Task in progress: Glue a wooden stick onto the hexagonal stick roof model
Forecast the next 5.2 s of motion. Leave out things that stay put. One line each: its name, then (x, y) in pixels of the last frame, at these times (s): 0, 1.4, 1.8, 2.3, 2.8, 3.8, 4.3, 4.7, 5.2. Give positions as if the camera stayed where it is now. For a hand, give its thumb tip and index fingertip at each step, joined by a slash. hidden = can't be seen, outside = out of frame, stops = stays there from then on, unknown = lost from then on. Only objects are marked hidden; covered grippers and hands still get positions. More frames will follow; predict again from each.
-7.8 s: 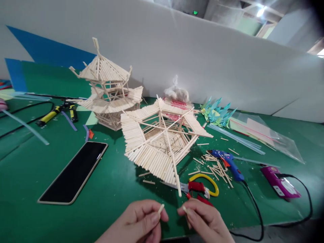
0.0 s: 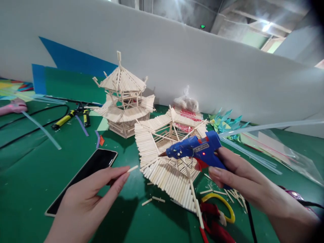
blue hot glue gun: hidden (175, 156) (178, 156) (176, 156) (180, 155) (193, 152) (193, 152) (194, 153) (197, 153)
short wooden stick: (132, 169) (132, 169) (135, 169) (134, 168) (134, 166) (144, 167) stops
left hand: (128, 180)/(129, 172) (129, 175)/(131, 173) (133, 173)/(135, 173) (133, 171)/(133, 171) (132, 171)/(134, 171) (137, 175)/(141, 172) (138, 177)/(144, 172) (136, 179)/(144, 171) (136, 178)/(146, 172)

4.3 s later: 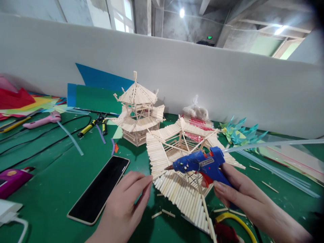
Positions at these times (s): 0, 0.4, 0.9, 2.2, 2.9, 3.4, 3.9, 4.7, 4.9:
blue hot glue gun: (205, 165) (206, 166) (208, 167) hidden (268, 186) (270, 191) stops
right hand: (214, 180)/(208, 166) (213, 182)/(207, 173) (216, 181)/(211, 177) unknown

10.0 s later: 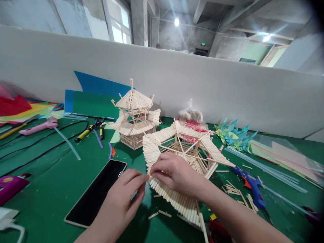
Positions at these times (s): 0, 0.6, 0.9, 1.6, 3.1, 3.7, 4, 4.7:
right hand: (155, 174)/(151, 176) (166, 162)/(160, 159) (189, 164)/(183, 157) (159, 211)/(154, 201) (152, 194)/(148, 215) stops

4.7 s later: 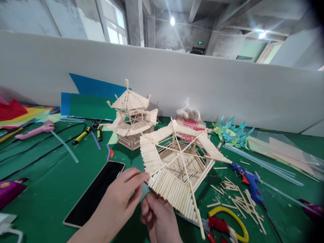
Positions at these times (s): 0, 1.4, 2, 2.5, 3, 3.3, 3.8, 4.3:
short wooden stick: (151, 175) (152, 173) (145, 177) stops
short wooden stick: (153, 214) (153, 214) (153, 214) (153, 214) (153, 214) (157, 212) (162, 209) (167, 206)
red and yellow scissors: (220, 227) (220, 227) (220, 227) (220, 227) (220, 227) (220, 227) (221, 234) outside
left hand: (138, 184)/(149, 179) (138, 184)/(152, 177) (125, 193)/(128, 174) (154, 228)/(157, 224) (154, 217)/(155, 207) (163, 211)/(166, 199) (161, 210)/(164, 199) (163, 213)/(166, 209)
right hand: (150, 192)/(146, 212) (150, 192)/(146, 209) (150, 219)/(141, 210) outside/(248, 239) (240, 237)/(230, 229) outside/(227, 222) outside/(222, 219) outside/(237, 231)

